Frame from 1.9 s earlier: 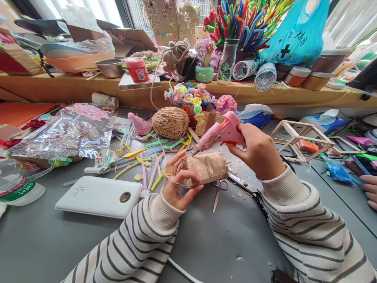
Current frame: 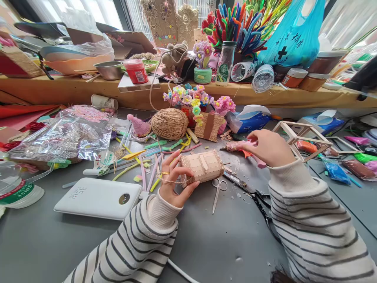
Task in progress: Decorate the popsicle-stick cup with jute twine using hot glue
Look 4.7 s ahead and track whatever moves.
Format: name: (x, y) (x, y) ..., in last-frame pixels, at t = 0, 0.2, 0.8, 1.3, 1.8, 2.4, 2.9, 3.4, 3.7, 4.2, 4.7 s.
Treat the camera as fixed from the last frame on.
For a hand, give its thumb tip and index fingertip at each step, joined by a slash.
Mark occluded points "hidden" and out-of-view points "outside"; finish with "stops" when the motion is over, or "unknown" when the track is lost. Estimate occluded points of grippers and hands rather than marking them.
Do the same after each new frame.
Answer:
popsicle-stick cup: (201, 167) (199, 167) (191, 169) (200, 175) (205, 177) (206, 176) (209, 178) (209, 179) (208, 180) (209, 181) (211, 183)
jute twine strand: (170, 181) (170, 181) (176, 184) (190, 158) (196, 156) stops
left hand: (194, 181)/(192, 176) (194, 181)/(192, 175) (196, 187)/(183, 159) (199, 188)/(188, 159) (203, 194)/(193, 161) (205, 194)/(192, 161) (204, 192)/(196, 160) (201, 187)/(193, 163) (200, 190)/(194, 164) (202, 193)/(197, 165) (202, 199)/(199, 167)
right hand: (234, 146)/(246, 146) (211, 169)/(210, 163) (192, 180)/(194, 182) (200, 170)/(203, 168) (201, 166)/(208, 164) (203, 163)/(209, 162) (204, 166)/(212, 163) (200, 162)/(208, 162) (201, 161)/(207, 161) stops

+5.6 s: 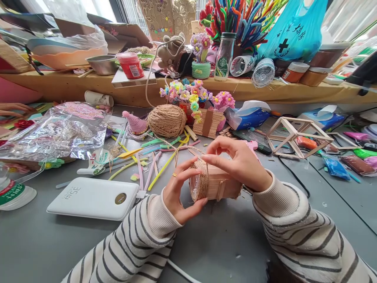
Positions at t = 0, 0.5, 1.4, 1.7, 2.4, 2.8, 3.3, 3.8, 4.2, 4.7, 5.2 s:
left hand: (203, 199)/(201, 171) (204, 193)/(200, 166) (201, 186)/(195, 162) (201, 188)/(194, 164) (201, 197)/(197, 165) (206, 193)/(196, 164) (204, 199)/(199, 165) (203, 203)/(197, 169) (203, 202)/(207, 177) (204, 201)/(207, 181) (204, 203)/(208, 184)
right hand: (202, 157)/(209, 158) (199, 158)/(205, 159) (197, 163)/(203, 164) (197, 163)/(203, 164) (199, 164)/(204, 165) (199, 164)/(204, 164) (200, 161)/(205, 163) (199, 163)/(204, 165) stops

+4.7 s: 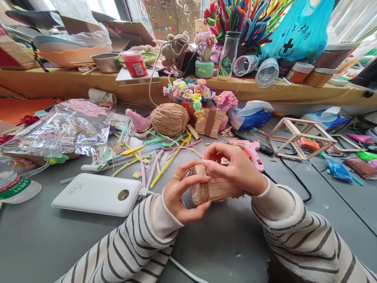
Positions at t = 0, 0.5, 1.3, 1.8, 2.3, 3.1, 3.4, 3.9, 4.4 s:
popsicle-stick cup: (216, 186) (216, 186) (214, 178) (211, 175) (210, 174) (210, 181) stops
pink hot glue gun: (250, 149) (250, 149) (250, 149) (249, 149) (243, 146) (232, 134) (225, 142) (218, 150) (217, 149)
jute twine strand: (197, 154) (197, 154) (208, 166) (179, 159) (179, 159) (171, 176) stops
left hand: (205, 200)/(209, 180) (206, 201)/(210, 183) (204, 189)/(196, 158) (201, 182)/(194, 157) (197, 180)/(190, 157) (183, 185)/(191, 185) (179, 186)/(188, 192) (177, 184)/(185, 191) (178, 184)/(185, 192)
right hand: (202, 163)/(206, 165) (200, 162)/(205, 164) (206, 152)/(209, 155) (247, 154)/(252, 156) (237, 150)/(244, 152) (236, 146)/(243, 139) (229, 152)/(235, 144) (225, 155)/(227, 145) (225, 152)/(225, 144)

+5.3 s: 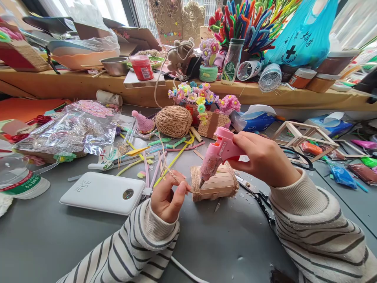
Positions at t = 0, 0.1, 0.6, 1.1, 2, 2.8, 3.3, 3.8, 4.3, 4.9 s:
pink hot glue gun: (220, 151) (220, 151) (220, 150) (221, 148) (222, 145) (223, 142) (223, 140) stops
right hand: (229, 153)/(228, 147) (229, 153)/(229, 147) (231, 152)/(229, 146) (230, 151)/(229, 144) (229, 149)/(229, 141) (229, 147)/(230, 136) (230, 146)/(230, 136) stops

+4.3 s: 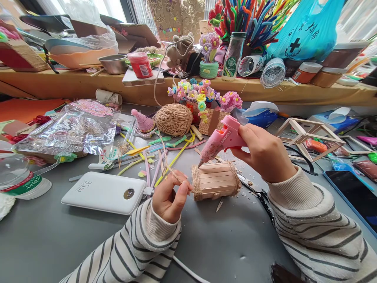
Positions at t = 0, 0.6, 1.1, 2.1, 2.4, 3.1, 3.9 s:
popsicle-stick cup: (216, 181) (216, 181) (216, 181) (216, 181) (216, 181) (206, 186) (216, 188)
pink hot glue gun: (224, 138) (224, 137) (227, 135) (244, 150) stops
jute twine strand: (177, 176) (176, 176) (177, 176) (179, 174) (179, 174) (188, 165) (198, 155)
left hand: (184, 184)/(191, 193) (185, 184)/(192, 192) (185, 184)/(191, 193) (185, 181)/(188, 176) (185, 180)/(188, 179) (212, 202)/(196, 158) (213, 197)/(201, 161)
right hand: (230, 143)/(232, 133) (230, 142)/(231, 133) (229, 143)/(235, 138) (238, 136)/(241, 141) (190, 192)/(190, 181) (197, 179)/(202, 180) (203, 171)/(206, 172)

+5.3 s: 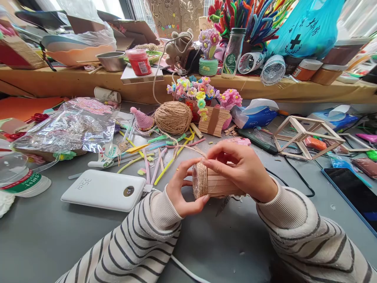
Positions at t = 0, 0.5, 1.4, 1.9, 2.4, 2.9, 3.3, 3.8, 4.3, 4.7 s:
right hand: (203, 163)/(206, 165) (204, 161)/(207, 163) (204, 158)/(206, 160) (204, 158)/(206, 160) (206, 158)/(208, 160) (205, 160)/(209, 163) (210, 158)/(213, 160) (208, 164)/(211, 166) stops

